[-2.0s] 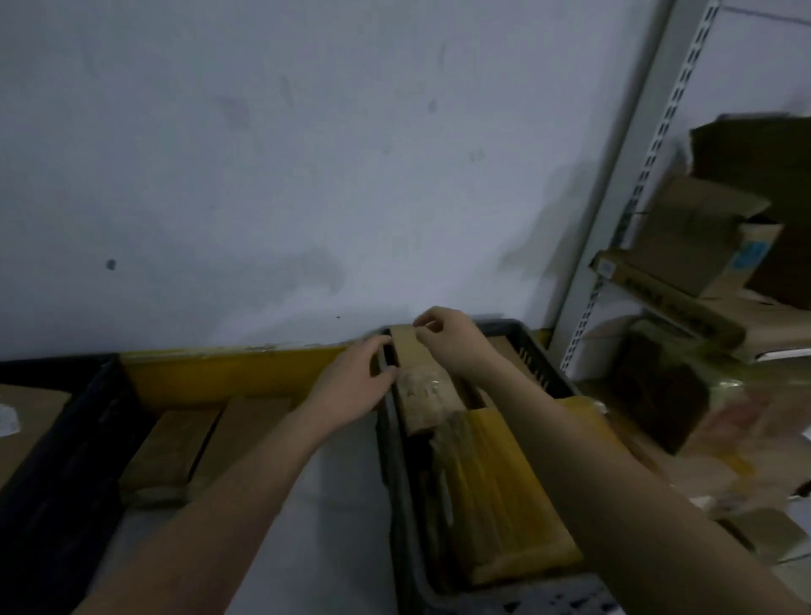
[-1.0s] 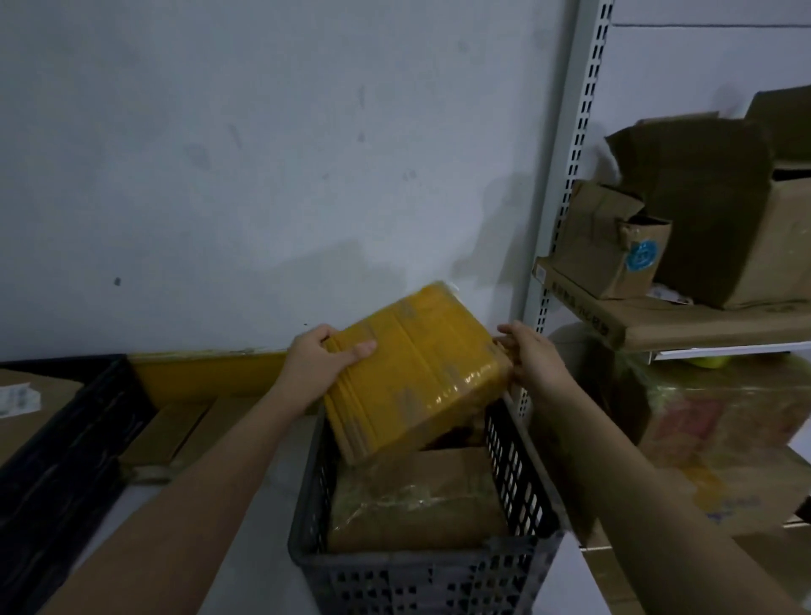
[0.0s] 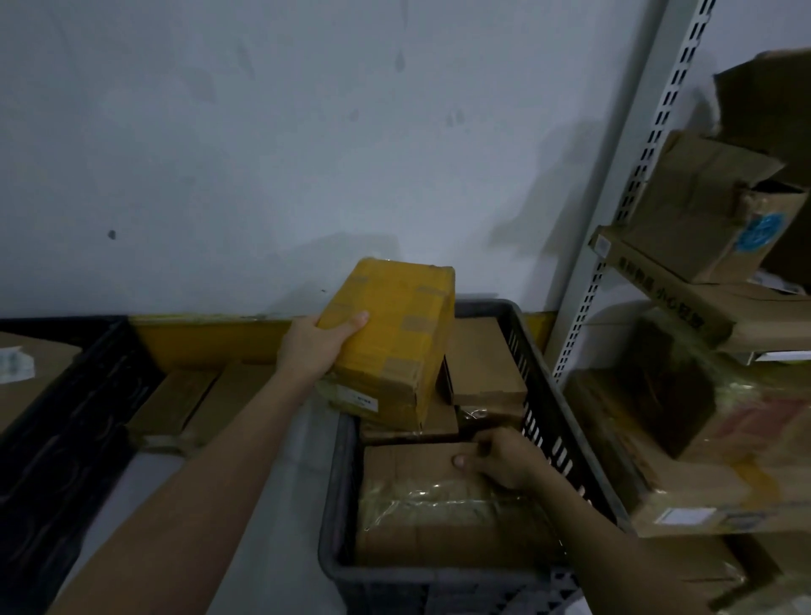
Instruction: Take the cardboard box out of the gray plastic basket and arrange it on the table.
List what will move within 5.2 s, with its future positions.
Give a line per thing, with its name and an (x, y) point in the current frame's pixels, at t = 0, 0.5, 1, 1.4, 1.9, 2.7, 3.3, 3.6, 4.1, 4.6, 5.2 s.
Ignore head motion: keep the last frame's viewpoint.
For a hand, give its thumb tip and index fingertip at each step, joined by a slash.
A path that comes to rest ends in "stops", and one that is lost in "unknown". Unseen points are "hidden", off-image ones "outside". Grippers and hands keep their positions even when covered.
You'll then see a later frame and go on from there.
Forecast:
yellow taped box: (389, 340) (347, 300) (225, 296) (159, 347) outside (27, 511) (94, 527) (109, 549) (77, 547) (84, 508) (81, 513)
large brown box with wide shiny tape: (444, 505) (464, 483) (500, 494) (489, 457) (148, 429) (98, 420) (229, 449) (211, 510) (209, 517) (260, 436) (275, 408)
left hand: (369, 309)/(342, 321) (312, 278)/(298, 295) (184, 284)/(165, 308) (113, 332)/(104, 349) outside outside (64, 511)/(54, 528) (75, 544)/(56, 533) outside/(128, 533) (119, 586)/(125, 502) (112, 573)/(130, 504)
right hand: (451, 457)/(466, 457) (455, 406)/(480, 409) (489, 373)/(521, 390) (511, 332)/(538, 360) (295, 312)/(333, 350) (191, 340)/(234, 375) (290, 405)/(316, 434) (276, 472)/(286, 491) (168, 524)/(228, 483) (215, 459)/(257, 418) (222, 420)/(266, 397)

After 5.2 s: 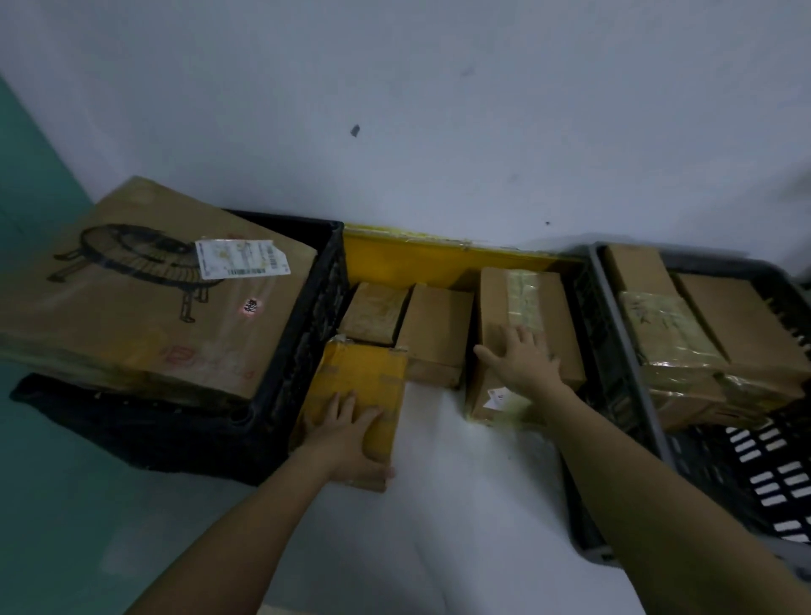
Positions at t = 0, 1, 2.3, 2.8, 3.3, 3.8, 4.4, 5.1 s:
yellow taped box: (355, 408) (373, 393) stops
small tape-wrapped box: (669, 336) (671, 333) (642, 254) (552, 268) (496, 270) (384, 280) (381, 291) (373, 286)
small narrow box with white label: (640, 270) (640, 270) (646, 284) (640, 295) (643, 251) (480, 282) (433, 310) (419, 305)
left hand: (395, 468)/(380, 407) (720, 366)/(677, 314) (716, 272)/(657, 213) (610, 287)/(567, 235) (553, 289)/(515, 241) (423, 293)/(393, 251) (404, 298)/(388, 267) (398, 275)/(386, 266)
right hand: (476, 346)/(502, 328) (784, 369)/(773, 370) (680, 275)/(679, 270) (622, 287)/(655, 261) (638, 246)/(659, 210) (462, 270)/(492, 240) (406, 300)/(448, 279) (427, 294)/(445, 279)

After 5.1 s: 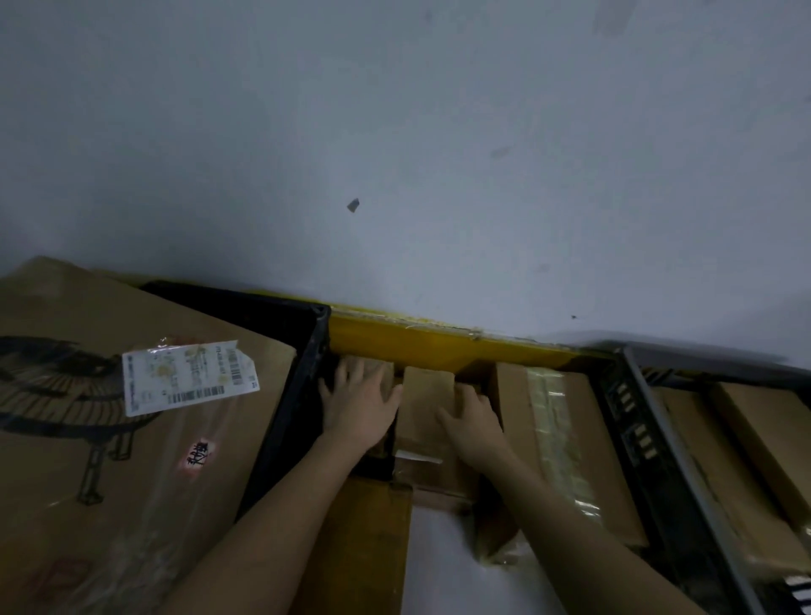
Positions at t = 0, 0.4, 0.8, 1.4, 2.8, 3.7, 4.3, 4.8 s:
flat plain cardboard box: (773, 437) (773, 437) (773, 437) (751, 440) (653, 400) (463, 414) (358, 541) (349, 555)
medium box with glossy taped ends: hidden outside outside outside outside (718, 413) (553, 504) (499, 593)
left hand: (401, 383)/(383, 364) (511, 373)/(488, 382) (755, 427)/(737, 432) outside/(787, 478) (741, 479)/(677, 437) (505, 522)/(468, 470) outside/(307, 588) outside/(325, 566)
right hand: (436, 407)/(455, 382) (543, 400)/(559, 428) (807, 436)/outside outside outside (761, 450)/(754, 419) (588, 554)/(608, 508) outside/(560, 594)

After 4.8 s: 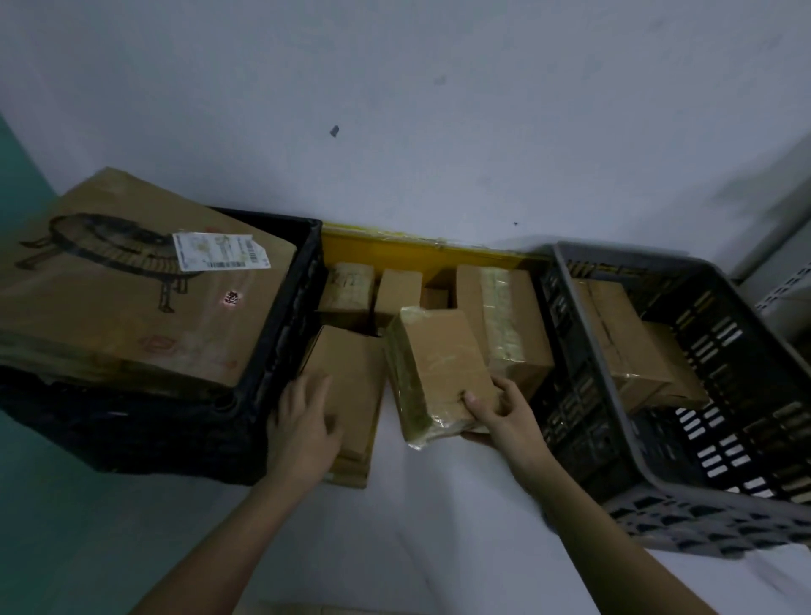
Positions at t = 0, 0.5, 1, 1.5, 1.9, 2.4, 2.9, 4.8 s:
medium box with glossy taped ends: (438, 374) (428, 408) (415, 438) stops
large brown box with taped center seam: (621, 340) (621, 340) (621, 340) (621, 340) (621, 340) (621, 340) (632, 341) (653, 191)
flat cardboard mailer box: (674, 365) (674, 365) (674, 365) (674, 365) (674, 365) (674, 365) (681, 356) (661, 350)
left hand: (339, 415)/(323, 370) (363, 419)/(346, 380) (360, 424)/(345, 382) (366, 398)/(342, 383) (531, 320)/(518, 300) (672, 354)/(648, 324) (652, 371)/(609, 335) (647, 251)/(597, 215)
right hand: (464, 395)/(480, 376) (451, 440)/(464, 429) (416, 465)/(442, 454) (446, 423)/(440, 428) (581, 321)/(567, 320) (729, 363)/(723, 368) (704, 382)/(686, 388) (675, 373)/(667, 375)

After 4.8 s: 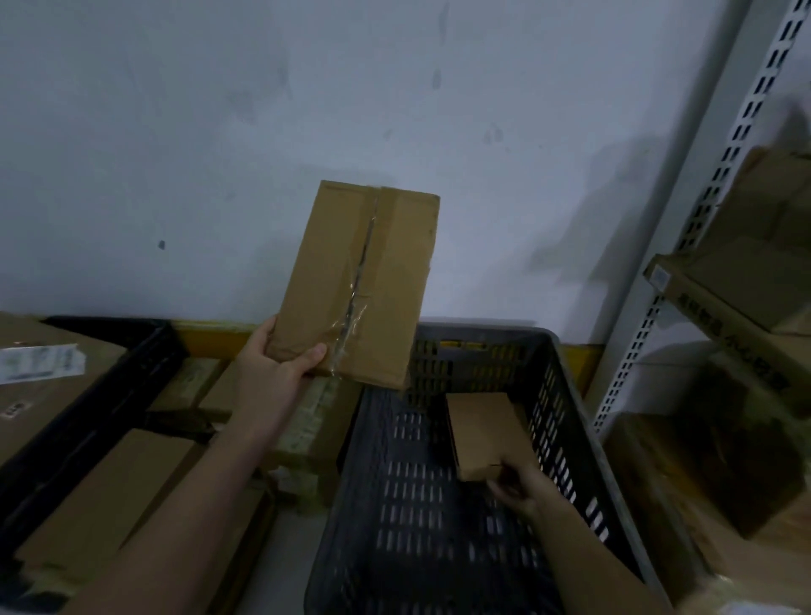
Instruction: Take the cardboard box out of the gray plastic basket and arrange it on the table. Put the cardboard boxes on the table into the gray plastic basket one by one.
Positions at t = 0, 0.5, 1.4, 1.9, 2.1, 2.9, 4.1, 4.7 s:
large brown box with taped center seam: (359, 283) (317, 283) (72, 398) (60, 553) outside outside outside outside
flat cardboard mailer box: (489, 434) (483, 365) (232, 429) (226, 506) (213, 569) (154, 591) (283, 604) outside
left hand: (330, 345)/(294, 313) (287, 346)/(252, 322) outside outside outside outside outside (222, 509)/(227, 482)
right hand: (498, 462)/(498, 462) (509, 403)/(506, 396) (246, 500)/(237, 492) (237, 591)/(243, 575) outside outside outside (231, 546)/(227, 556)

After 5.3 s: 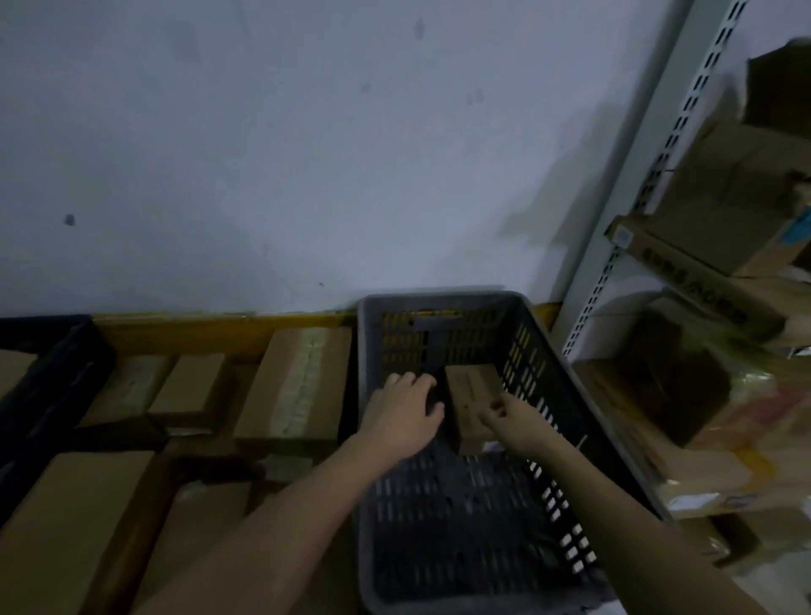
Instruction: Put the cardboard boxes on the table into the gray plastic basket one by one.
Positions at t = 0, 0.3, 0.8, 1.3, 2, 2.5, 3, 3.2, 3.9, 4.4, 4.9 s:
small printed box with barcode: (475, 406) (478, 402) (469, 406) (462, 379) (332, 322) (254, 436) (299, 544) (311, 565) (313, 575) (314, 594) (314, 594)
left hand: (442, 397)/(435, 379) (447, 409)/(437, 397) (463, 415)/(453, 418) (440, 362)/(433, 344) (235, 389)/(223, 368) (74, 535)/(91, 510) outside/(132, 607) outside/(130, 613) outside/(132, 610) (58, 567)/(75, 530) (72, 456)/(69, 432)
right hand: (476, 406)/(489, 411) (496, 413)/(509, 415) (490, 411)/(499, 413) (497, 382)/(502, 379) (362, 333)/(374, 326) (252, 459)/(276, 450) (302, 591)/(322, 571) (315, 604)/(340, 586) outside (195, 528)/(212, 530) (160, 454)/(180, 445)

